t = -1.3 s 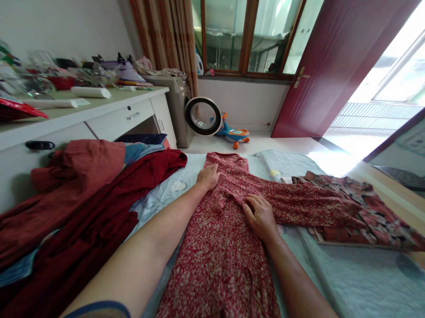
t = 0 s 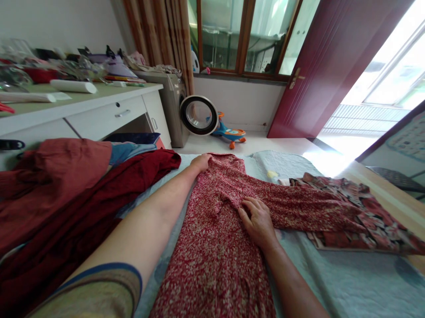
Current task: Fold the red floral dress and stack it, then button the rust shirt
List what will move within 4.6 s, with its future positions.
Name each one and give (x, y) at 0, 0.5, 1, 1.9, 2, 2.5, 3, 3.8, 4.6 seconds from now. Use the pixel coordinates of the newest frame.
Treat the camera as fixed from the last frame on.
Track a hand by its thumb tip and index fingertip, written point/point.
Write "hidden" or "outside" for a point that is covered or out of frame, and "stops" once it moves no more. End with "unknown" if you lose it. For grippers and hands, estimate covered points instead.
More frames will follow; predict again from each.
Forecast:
red floral dress: (218, 230) (218, 228) (217, 229) (219, 234) (219, 234) (219, 235) (219, 235) (219, 236) (220, 240)
left hand: (206, 164)/(212, 159) (206, 158)/(209, 158) (205, 163)/(206, 159) (200, 172)/(197, 173) (198, 172)/(196, 171) (201, 173)/(194, 174) (200, 175)/(192, 176) (198, 176)/(194, 175) (194, 190)/(192, 192)
right hand: (240, 209)/(240, 204) (244, 208)/(240, 205) (242, 207)/(238, 205) (242, 208)/(237, 206) (241, 207)/(236, 205) (240, 208)/(236, 206) (240, 208)/(236, 206) (245, 209)/(241, 205) (267, 195)/(270, 185)

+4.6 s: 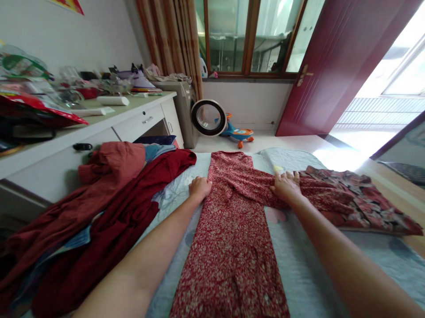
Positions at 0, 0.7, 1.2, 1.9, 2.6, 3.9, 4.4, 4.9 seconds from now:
red floral dress: (232, 223) (232, 220) (233, 220) (231, 215) (231, 215) (230, 211) stops
left hand: (210, 182)/(207, 183) (222, 201)/(219, 195) (214, 196)/(212, 196) (216, 173)/(212, 170) (213, 170)/(210, 171) (209, 165)/(208, 166) (212, 159)/(209, 160) (216, 159)/(217, 158)
right hand: (273, 185)/(276, 177) (263, 175)/(262, 176) (259, 180)/(262, 170) (257, 182)/(259, 173) (258, 182)/(258, 175) (261, 182)/(262, 175) stops

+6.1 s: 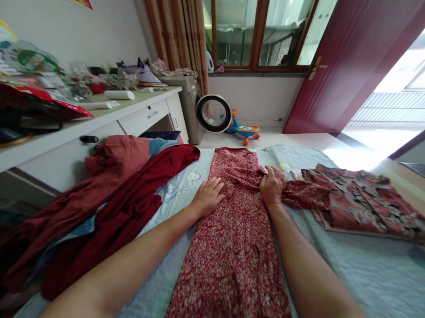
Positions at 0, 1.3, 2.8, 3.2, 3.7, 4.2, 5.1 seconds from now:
red floral dress: (234, 217) (232, 232) (233, 236) stops
left hand: (224, 194)/(224, 184) (183, 307)/(193, 297) (220, 285)/(227, 271) (217, 283)/(229, 266) (219, 284)/(227, 269) (219, 285)/(227, 269) (189, 279)/(194, 251)
right hand: (266, 176)/(265, 167) (210, 239)/(211, 219) (263, 266)/(261, 261) (217, 266)/(211, 271) (245, 217)/(242, 207) (255, 225)/(253, 211) (248, 299)/(240, 280)

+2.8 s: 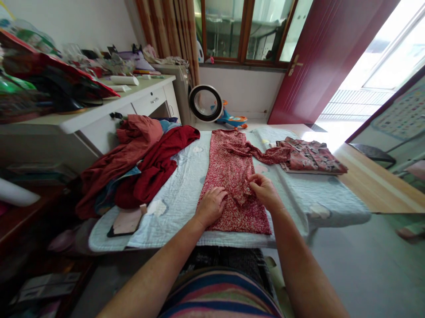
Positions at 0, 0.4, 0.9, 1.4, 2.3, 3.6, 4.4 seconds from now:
left hand: (225, 201)/(228, 195) (223, 199)/(229, 192) (224, 202)/(228, 195) (224, 202)/(228, 195) (206, 199)/(206, 188) (211, 166)/(213, 165) (210, 167)/(214, 169)
right hand: (250, 183)/(248, 183) (224, 186)/(220, 190) (239, 160)/(237, 155) (245, 160)/(244, 155) (241, 199)/(237, 194) (211, 188)/(206, 176) (200, 215)/(197, 195)

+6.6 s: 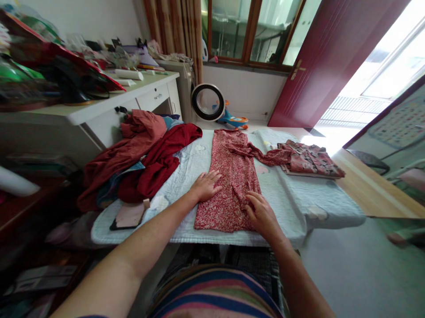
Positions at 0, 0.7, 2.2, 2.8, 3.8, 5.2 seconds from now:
left hand: (221, 188)/(222, 176) (222, 188)/(222, 176) (214, 184)/(213, 184) (214, 179)/(215, 177) (212, 180)/(216, 176) (215, 150)/(217, 149)
right hand: (247, 206)/(242, 197) (221, 163)/(215, 165) (209, 166)/(212, 159) (211, 166)/(211, 158) (215, 160)/(212, 156) (220, 158)/(217, 158)

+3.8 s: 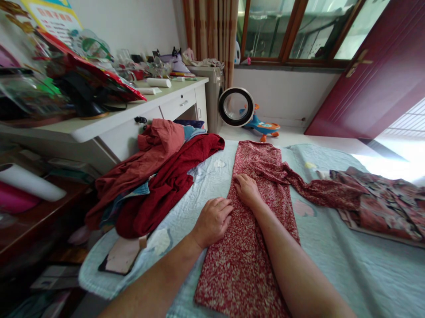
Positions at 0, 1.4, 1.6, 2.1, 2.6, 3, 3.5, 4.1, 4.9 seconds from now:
red floral dress: (258, 209) (257, 203) (256, 203) (255, 203) (255, 202) (256, 201) (257, 200) (257, 202) (258, 209)
left hand: (230, 217)/(235, 211) (238, 169)/(240, 167) (239, 165)/(239, 164) (244, 160)/(243, 158) (244, 153)/(243, 151) (245, 151)/(243, 149) (245, 158)/(244, 154) (242, 169)/(242, 165) (237, 180)/(239, 175)
right hand: (236, 184)/(233, 177) (243, 181)/(239, 180) (243, 181)/(239, 181) (243, 181)/(239, 180) (243, 181)/(239, 180) (243, 182)/(239, 180) (242, 182)/(239, 180) (246, 180)/(241, 177) (249, 181)/(246, 179)

